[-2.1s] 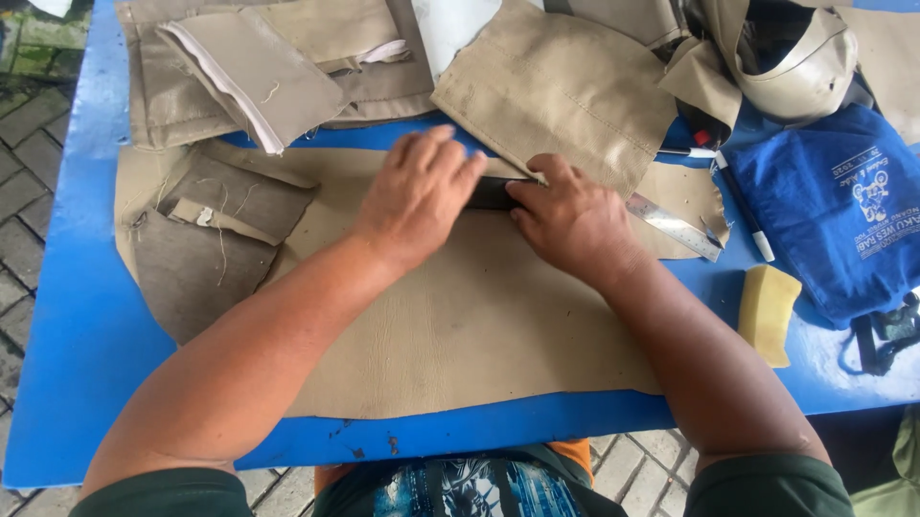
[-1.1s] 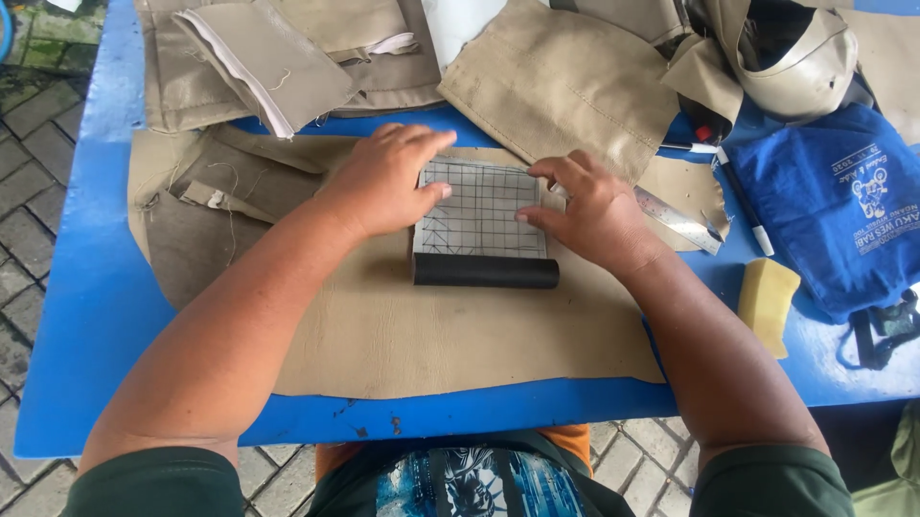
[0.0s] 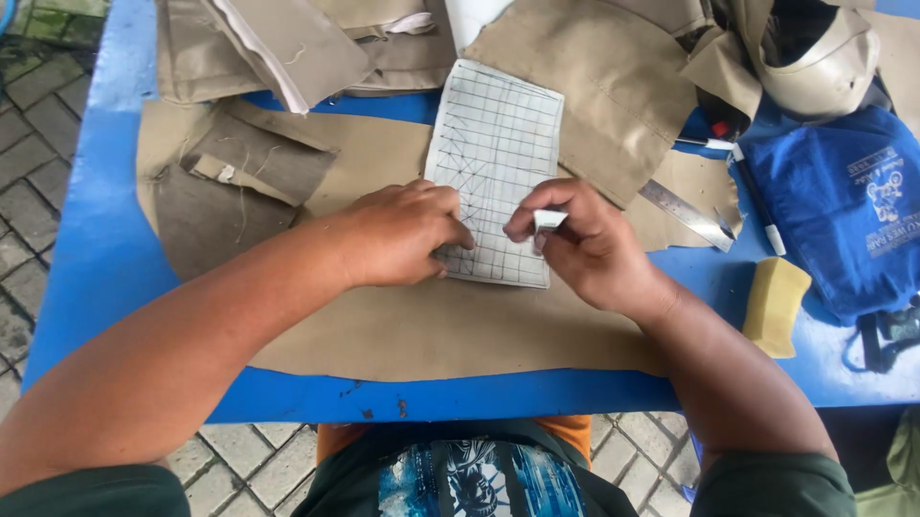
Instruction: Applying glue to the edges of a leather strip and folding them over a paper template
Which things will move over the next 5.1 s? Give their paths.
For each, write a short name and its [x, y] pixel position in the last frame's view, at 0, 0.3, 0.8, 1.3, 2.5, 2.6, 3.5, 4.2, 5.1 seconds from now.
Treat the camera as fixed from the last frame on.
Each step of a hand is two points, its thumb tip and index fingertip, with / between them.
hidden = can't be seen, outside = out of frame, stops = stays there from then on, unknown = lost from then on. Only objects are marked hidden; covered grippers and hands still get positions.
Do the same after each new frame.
black leather strip with white grid backing: [496, 172] [488, 172] [489, 161] [487, 169] [493, 159] [493, 158] [490, 158] [485, 146] [491, 158]
small white and red glue tube: [546, 224] [525, 235] [430, 244] [504, 246] [552, 238] [549, 241] [560, 220] [464, 185] [554, 241]
left hand: [442, 271]/[460, 251] [410, 262]/[435, 241] [414, 254]/[422, 250] [407, 251]/[438, 234] [434, 223]/[438, 214] [435, 224]/[431, 230] [486, 327]/[474, 253] [485, 350]/[470, 254] [439, 236]/[438, 227]
right hand: [536, 241]/[528, 205] [516, 250]/[503, 225] [430, 250]/[421, 227] [497, 260]/[487, 236] [533, 245]/[534, 231] [535, 244]/[532, 233] [534, 245]/[540, 212] [449, 217]/[448, 189] [541, 246]/[533, 229]

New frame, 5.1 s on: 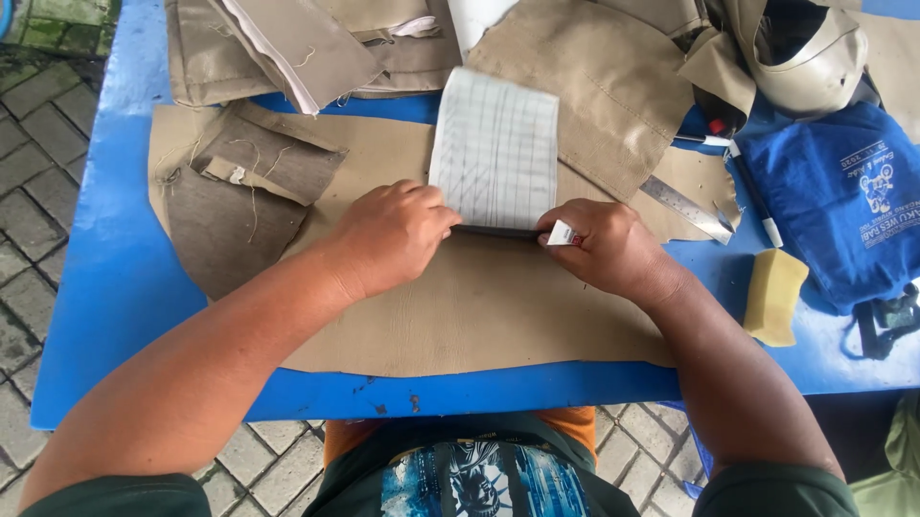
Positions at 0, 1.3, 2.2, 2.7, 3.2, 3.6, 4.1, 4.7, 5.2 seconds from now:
black leather strip with white grid backing: [496, 155] [478, 159] [491, 168] [490, 156] [493, 152] [472, 153] [469, 151] [489, 150] [497, 179]
small white and red glue tube: [559, 236] [490, 176] [601, 178] [559, 196] [556, 190] [492, 151] [486, 146] [538, 200] [550, 197]
left hand: [446, 233]/[444, 225] [499, 345]/[489, 246] [497, 314]/[493, 236] [446, 195]/[452, 168] [501, 267]/[492, 210] [506, 308]/[489, 216] [503, 300]/[489, 215] [494, 259]/[488, 202] [454, 202]/[463, 174]
right hand: [546, 241]/[538, 225] [486, 194]/[488, 162] [591, 193]/[585, 171] [547, 205]/[544, 188] [545, 193]/[546, 180] [488, 163]/[485, 140] [474, 155]/[474, 128] [526, 219]/[520, 193] [537, 213]/[531, 198]

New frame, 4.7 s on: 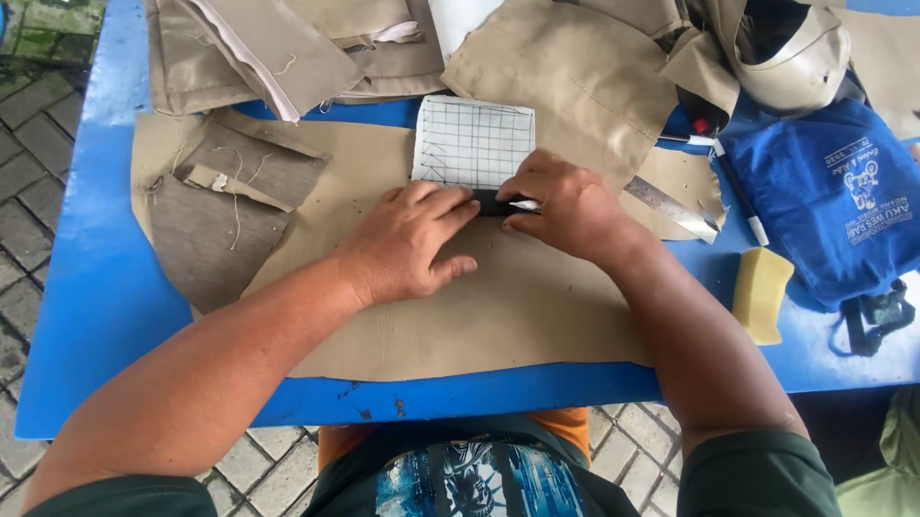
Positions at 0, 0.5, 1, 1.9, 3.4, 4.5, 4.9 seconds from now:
black leather strip with white grid backing: [473, 155] [482, 183] [479, 179] [477, 177] [486, 204] [495, 196] [488, 190]
small white and red glue tube: [523, 204] [535, 200] [526, 200] [524, 213] [570, 202] [556, 185] [551, 180]
left hand: [479, 263]/[474, 206] [439, 207]/[448, 179] [491, 304]/[491, 229] [486, 306]/[490, 230] [484, 291]/[494, 245] [460, 204]/[456, 186] [497, 284]/[484, 215]
right hand: [512, 222]/[504, 197] [522, 216]/[517, 202] [517, 211]/[520, 202] [510, 230]/[512, 207] [554, 218]/[545, 210] [520, 213]/[518, 199] [551, 198]/[532, 174]

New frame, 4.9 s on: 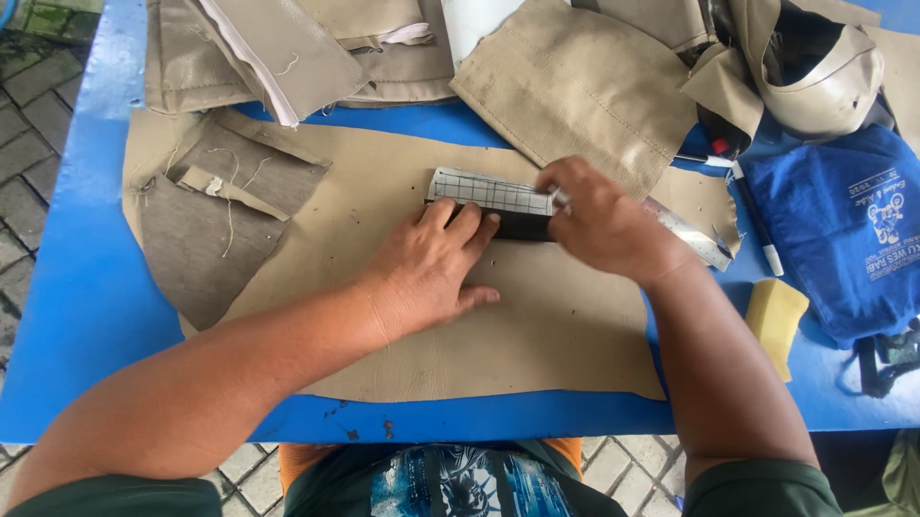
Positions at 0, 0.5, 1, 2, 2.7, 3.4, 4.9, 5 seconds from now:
small white and red glue tube: [558, 197] [547, 166] [491, 171] [545, 187] [557, 194] [551, 226] [521, 222] [529, 208]
left hand: [495, 300]/[486, 228] [507, 324]/[502, 236] [506, 317]/[502, 234] [469, 178]/[457, 177] [473, 217]/[465, 189] [447, 156]/[436, 161] [452, 234]/[445, 199] [452, 221]/[419, 192]
right hand: [556, 215]/[538, 190] [545, 157]/[544, 142] [480, 171]/[476, 156] [523, 191]/[530, 179] [517, 223]/[529, 194] [498, 246]/[529, 234] [497, 247]/[494, 223] [504, 228]/[500, 205]

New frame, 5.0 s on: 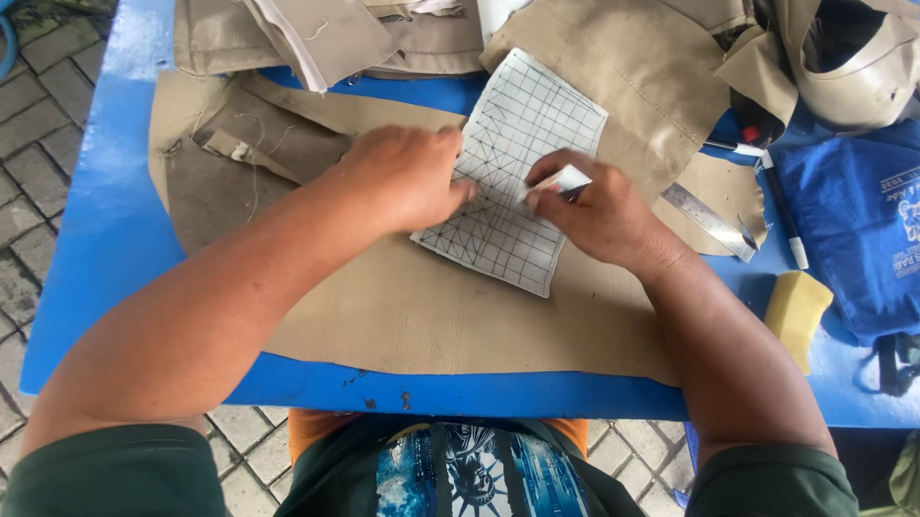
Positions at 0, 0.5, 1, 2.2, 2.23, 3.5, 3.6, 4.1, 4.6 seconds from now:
small white and red glue tube: [558, 184] [556, 165] [504, 257] [593, 250] [593, 250] [569, 227] [571, 225] [587, 184] [506, 209]
left hand: [477, 195]/[444, 165] [470, 277]/[490, 224] [456, 279]/[476, 257] [449, 277]/[472, 241] [450, 277]/[472, 242] [479, 214]/[481, 214] [504, 241]/[505, 240] [511, 334]/[511, 255] [510, 343]/[509, 260]
right hand: [531, 204]/[527, 180] [537, 168]/[528, 155] [481, 282]/[476, 257] [586, 276]/[568, 273] [588, 275]/[569, 272] [566, 241]/[562, 222] [565, 238]/[567, 219] [575, 202]/[578, 181] [496, 218]/[495, 197]

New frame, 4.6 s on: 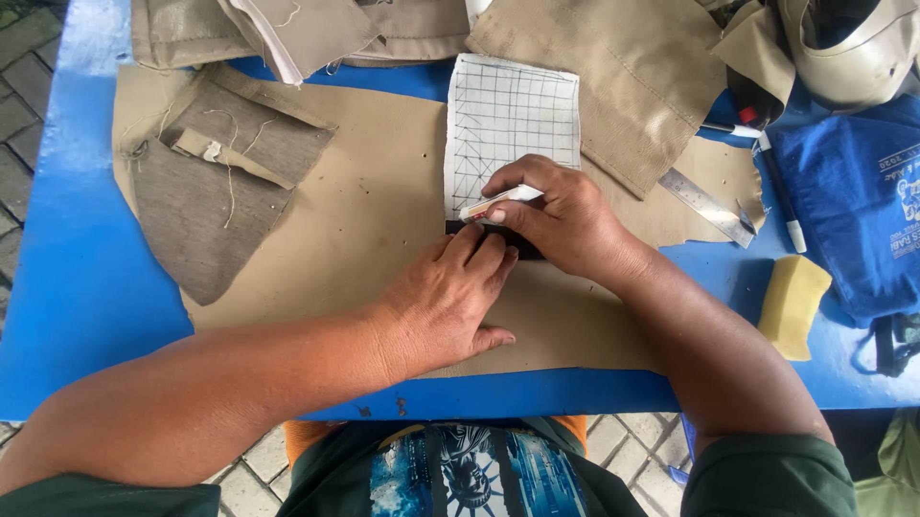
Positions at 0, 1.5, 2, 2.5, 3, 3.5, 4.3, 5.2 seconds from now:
black leather strip with white grid backing: [512, 151] [513, 143] [515, 141] [508, 140] [506, 137] [512, 140] [513, 124] [533, 171]
small white and red glue tube: [499, 203] [587, 193] [588, 182] [562, 155] [515, 180] [565, 170] [578, 155] [563, 157]
left hand: [507, 339]/[503, 254] [471, 211]/[471, 186] [500, 222]/[492, 217] [519, 318]/[499, 219] [518, 317]/[499, 218] [513, 278]/[504, 212] [485, 172]/[490, 157] [509, 287]/[500, 219]
right hand: [488, 213]/[486, 190] [566, 206]/[574, 203] [574, 198]/[583, 190] [535, 151]/[536, 133] [504, 183]/[507, 169] [552, 196]/[552, 171] [562, 176]/[563, 155] [556, 180]/[550, 159]

